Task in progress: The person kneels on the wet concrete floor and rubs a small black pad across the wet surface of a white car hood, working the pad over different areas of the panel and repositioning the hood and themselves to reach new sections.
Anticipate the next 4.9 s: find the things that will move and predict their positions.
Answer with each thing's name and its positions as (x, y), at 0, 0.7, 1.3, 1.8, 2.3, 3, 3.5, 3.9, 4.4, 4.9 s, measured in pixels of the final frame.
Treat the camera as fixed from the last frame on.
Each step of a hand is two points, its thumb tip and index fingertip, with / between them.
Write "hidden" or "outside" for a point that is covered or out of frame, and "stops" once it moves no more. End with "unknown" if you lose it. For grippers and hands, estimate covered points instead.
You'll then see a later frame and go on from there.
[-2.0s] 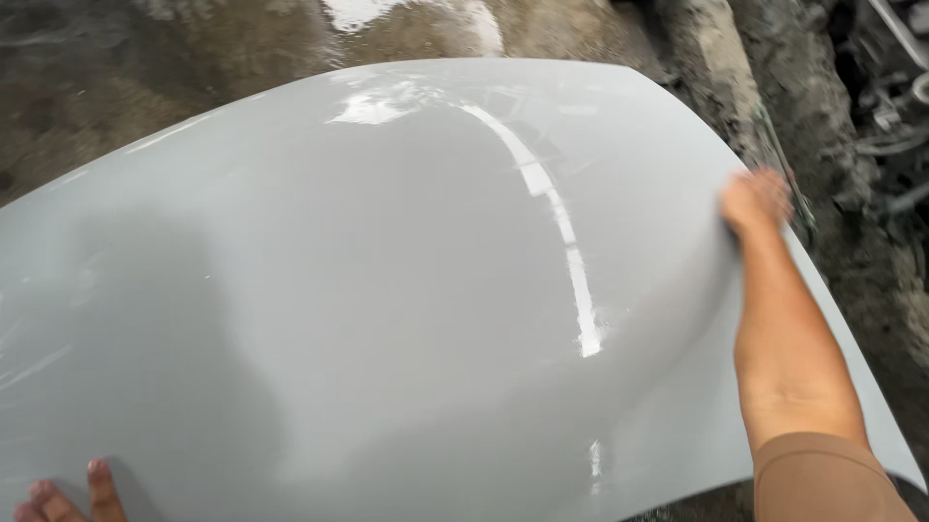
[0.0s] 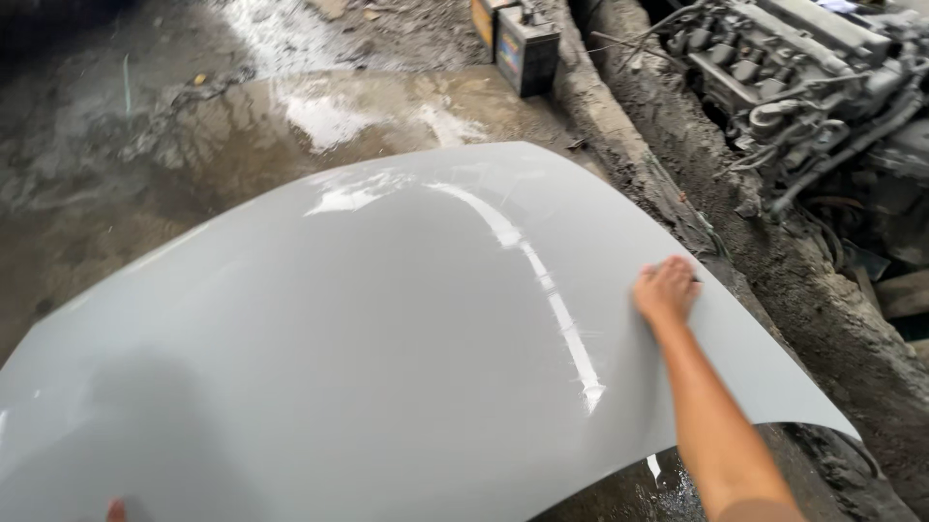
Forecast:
small black sanding pad: (676, 278) (585, 298) (388, 455) (763, 339) (444, 481) (488, 480) (766, 416) (855, 454) (728, 317) (620, 247)
left hand: outside/(113, 451) outside/(146, 486) unknown
right hand: (639, 259)/(673, 245) (561, 309)/(573, 275) (358, 510)/(364, 445) (715, 313)/(742, 295) outside/(430, 461) (463, 514)/(480, 460) (732, 401)/(768, 386) (824, 421)/(849, 421) (701, 308)/(725, 286) (589, 261)/(595, 233)

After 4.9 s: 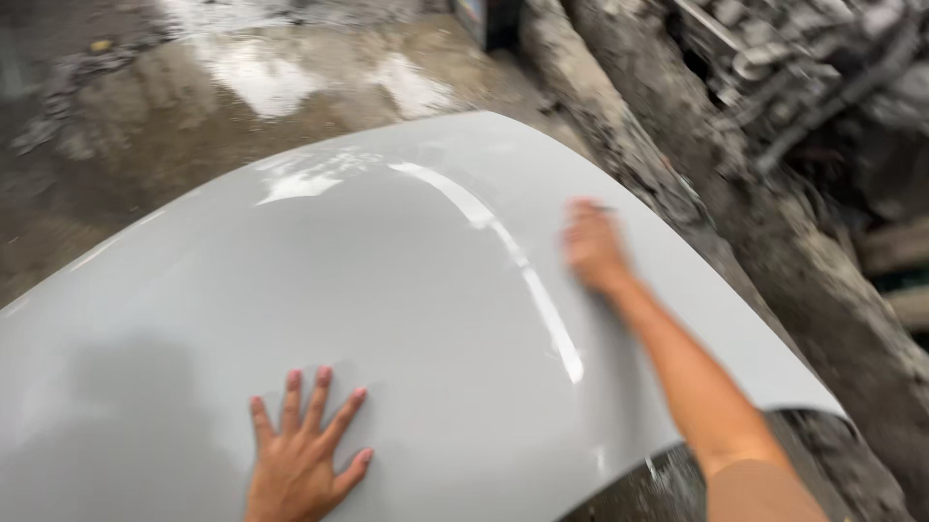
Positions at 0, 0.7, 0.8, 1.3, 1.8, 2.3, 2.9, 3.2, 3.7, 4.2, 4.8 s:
small black sanding pad: (594, 222) (184, 274) (328, 205) (159, 263) (45, 349) (76, 345) (211, 292) outside outside (241, 362) (322, 236)
white car hood: (370, 334) (370, 334) (370, 334) (275, 409) (269, 393) (294, 402) (296, 381) (297, 368) (239, 354) (299, 366) (299, 366)
left hand: (371, 447)/(357, 387) outside/(196, 484) outside outside outside outside outside outside outside outside outside
right hand: (562, 239)/(567, 207) (171, 301)/(167, 266) (303, 227)/(310, 196) (120, 284)/(134, 242) (35, 379)/(25, 343) (59, 378)/(50, 339) (190, 315)/(186, 267) outside outside (218, 396)/(213, 341) (273, 241)/(297, 203)

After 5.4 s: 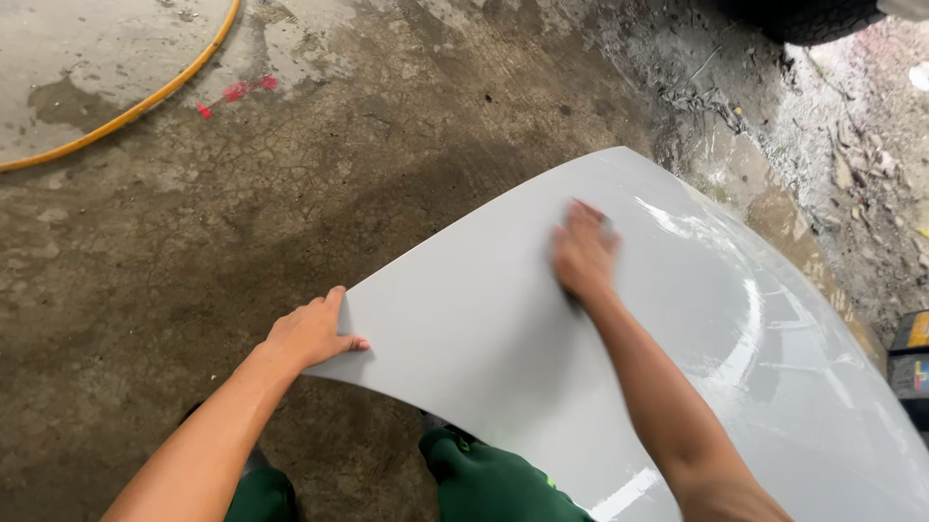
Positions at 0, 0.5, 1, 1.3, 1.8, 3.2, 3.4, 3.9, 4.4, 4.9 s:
small black sanding pad: (588, 226) (666, 300) (745, 345) (730, 321) (750, 318) (684, 304) (584, 232) (741, 364) (720, 352) (502, 218)
white car hood: (668, 341) (672, 342) (638, 359) (628, 364) (618, 377) (654, 358) (662, 342) (654, 343) (666, 347) (654, 355)
left hand: (369, 348)/(339, 290) (364, 349)/(332, 297) (337, 349)/(305, 299) (328, 349)/(294, 311) (330, 354)/(299, 284) (342, 357)/(308, 312) (359, 358)/(326, 313) (356, 348)/(324, 304) (356, 348)/(322, 307) (346, 356)/(311, 316)
right hand: (562, 234)/(579, 206) (637, 290)/(670, 273) (718, 333)/(742, 310) (705, 310)/(729, 294) (729, 311)/(750, 297) (652, 298)/(678, 283) (547, 230)/(574, 205) (713, 348)/(744, 332) (698, 339)/(731, 325) (469, 233)/(489, 200)

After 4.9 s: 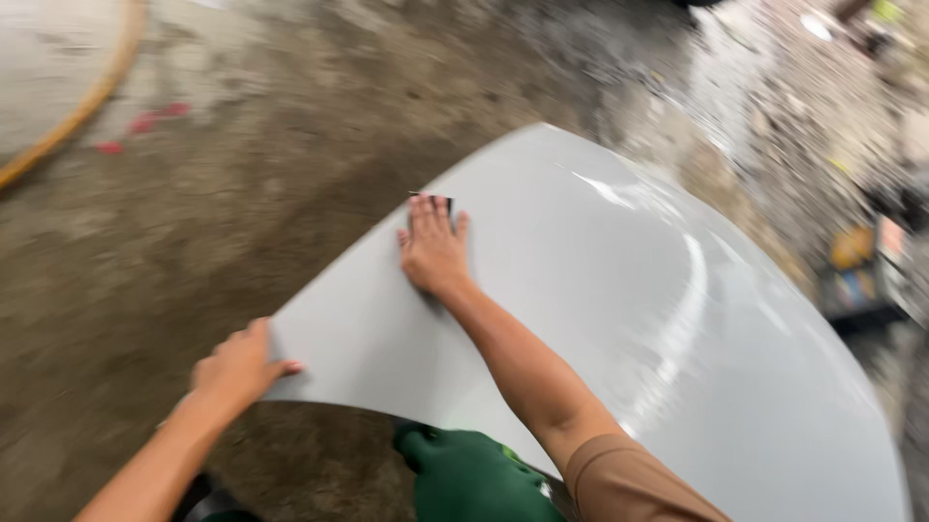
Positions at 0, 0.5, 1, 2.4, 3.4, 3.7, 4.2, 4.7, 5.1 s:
small black sanding pad: (433, 212) (753, 414) (504, 254) (425, 250) (526, 279) (408, 214) (733, 408) (387, 259) (537, 349)
white car hood: (602, 319) (589, 326) (603, 304) (607, 299) (602, 295) (602, 298) (590, 316) (595, 291) (597, 295)
left hand: (300, 371)/(259, 337) (283, 364)/(242, 326) (315, 361)/(274, 326) (317, 357)/(272, 324) (318, 362)/(273, 327) (315, 364)/(271, 329) (295, 365)/(250, 328) (314, 358)/(268, 325) (311, 358)/(266, 322)
right hand: (402, 231)/(418, 196) (729, 401)/(757, 391) (469, 268)/(491, 236) (393, 272)/(412, 230) (492, 305)/(515, 266) (371, 229)/(389, 190) (701, 410)/(729, 387) (348, 282)/(365, 236) (517, 382)/(525, 336)

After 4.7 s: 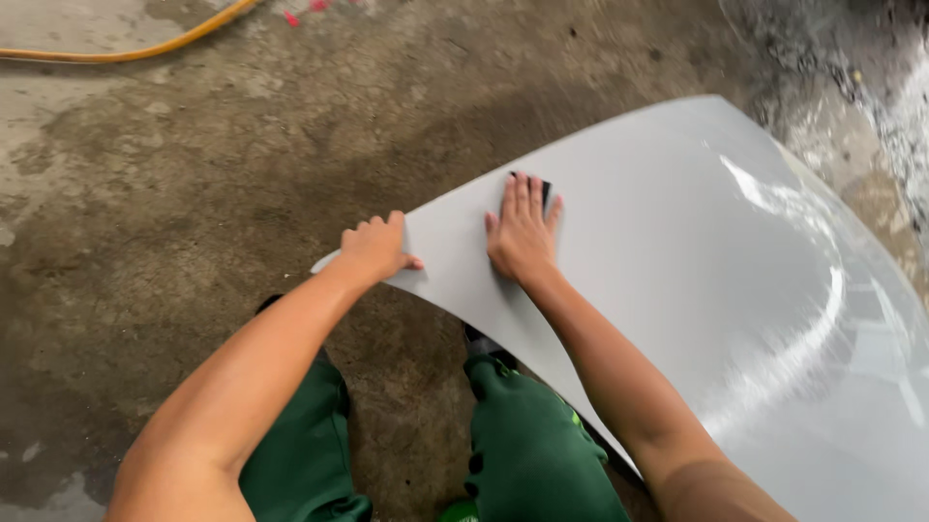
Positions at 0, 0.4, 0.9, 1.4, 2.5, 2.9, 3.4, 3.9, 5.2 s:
small black sanding pad: (528, 194) (644, 333) (633, 339) (593, 313) (612, 355) (570, 320) (419, 251) (664, 405) outside
white car hood: (726, 297) (726, 299) (708, 309) (730, 303) (720, 272) (709, 270) (714, 279) (687, 331) (687, 331)
left hand: (427, 267)/(395, 223) (425, 265)/(394, 219) (389, 274)/(357, 238) (393, 273)/(360, 242) (357, 221)/(342, 235) (334, 227)/(330, 253) (379, 224)/(360, 206) (440, 307)/(450, 261) (609, 360)/(672, 301)
right hand: (486, 205)/(514, 164) (610, 357)/(635, 315) (591, 358)/(627, 324) (559, 340)/(581, 296) (579, 375)/(592, 323) (544, 357)/(555, 304) (398, 292)/(400, 237) (609, 416)/(652, 391) outside

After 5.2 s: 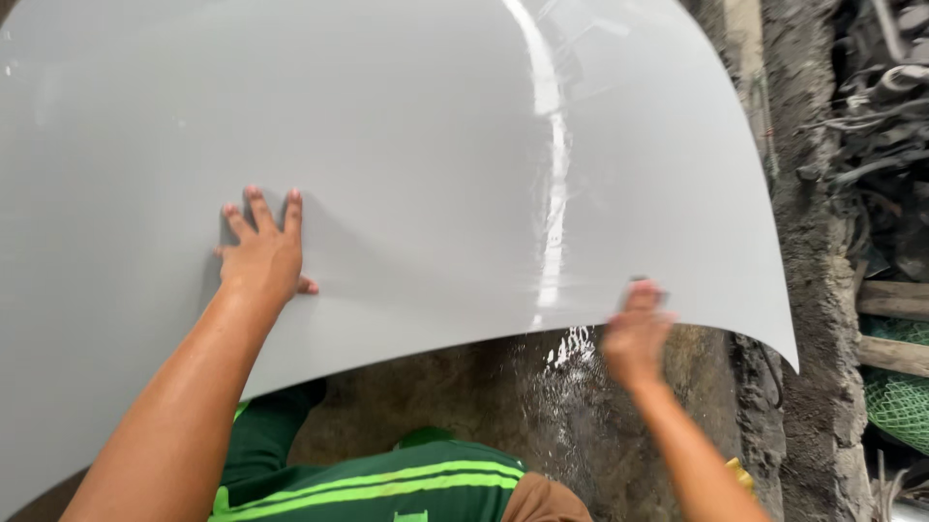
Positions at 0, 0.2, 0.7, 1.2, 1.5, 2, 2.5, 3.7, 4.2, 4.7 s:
small black sanding pad: (643, 297) (704, 285) (561, 225) (364, 267) (644, 259) (490, 272) (544, 152) (312, 257) (316, 182) hidden
white car hood: (392, 152) (392, 152) (392, 152) (392, 152) (392, 152) (392, 152) (392, 152) (455, 183) (459, 219) (432, 216)
left hand: (317, 288)/(295, 190) (315, 290)/(297, 193) (318, 303)/(287, 203) (306, 310)/(276, 214) (289, 312)/(243, 225) (294, 308)/(259, 216) (180, 353)/(105, 296) (65, 185)/(48, 176) (68, 175)/(62, 202) (97, 121)/(132, 150)
right hand: (619, 307)/(644, 274) (678, 276)/(714, 272) (531, 248)/(559, 207) (358, 313)/(364, 261) (617, 276)/(646, 247) (471, 305)/(495, 268) (518, 150)/(555, 123) (275, 285)/(297, 233) (264, 193)/(314, 162) (493, 72)/(514, 77)

